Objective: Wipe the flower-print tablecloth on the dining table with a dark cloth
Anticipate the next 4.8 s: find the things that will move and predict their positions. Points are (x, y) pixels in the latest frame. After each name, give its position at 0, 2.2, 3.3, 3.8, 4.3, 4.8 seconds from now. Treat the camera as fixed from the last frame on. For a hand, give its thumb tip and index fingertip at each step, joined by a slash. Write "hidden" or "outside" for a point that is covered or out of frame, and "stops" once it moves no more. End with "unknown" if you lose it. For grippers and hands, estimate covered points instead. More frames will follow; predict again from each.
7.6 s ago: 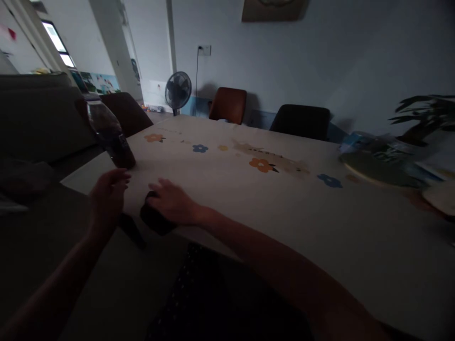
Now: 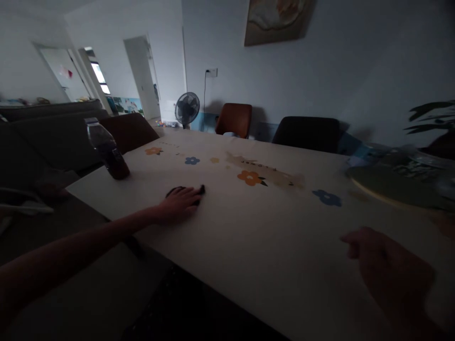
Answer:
dark cloth: (184, 195) (201, 224) (185, 156) (174, 155) (175, 189) (197, 201)
left hand: (195, 206)/(201, 197) (210, 253)/(222, 234) (197, 161)/(195, 159) (187, 158)/(184, 154) (183, 201)/(189, 192) (200, 213)/(211, 202)

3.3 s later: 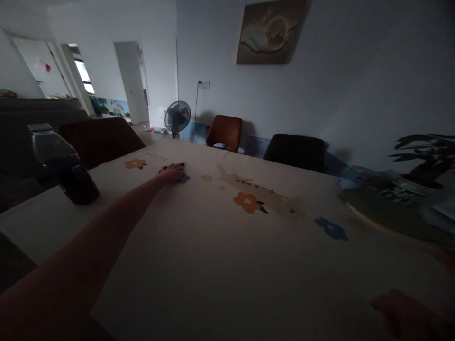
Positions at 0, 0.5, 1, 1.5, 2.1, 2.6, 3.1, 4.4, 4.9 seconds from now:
dark cloth: (172, 170) (159, 169) (156, 216) (183, 234) (189, 173) (187, 174) (215, 243) hidden (142, 176)
left hand: (185, 177)/(183, 174) (173, 173)/(170, 168) (165, 234)/(175, 219) (187, 252)/(201, 234) (203, 176)/(201, 170) (201, 179)/(198, 173) (226, 269)/(236, 249) unknown

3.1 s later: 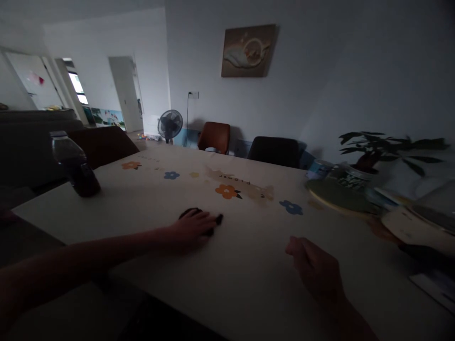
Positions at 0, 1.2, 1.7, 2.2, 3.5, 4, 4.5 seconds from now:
dark cloth: (199, 221) hidden (139, 175) (126, 223) hidden (180, 171) (195, 233)

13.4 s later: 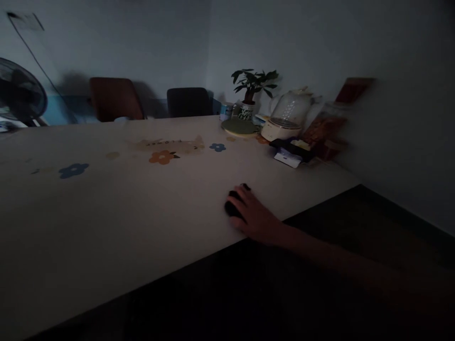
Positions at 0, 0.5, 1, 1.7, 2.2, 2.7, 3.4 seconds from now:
dark cloth: (237, 203) (147, 234) outside (80, 239) (67, 173) (78, 168) (189, 149)

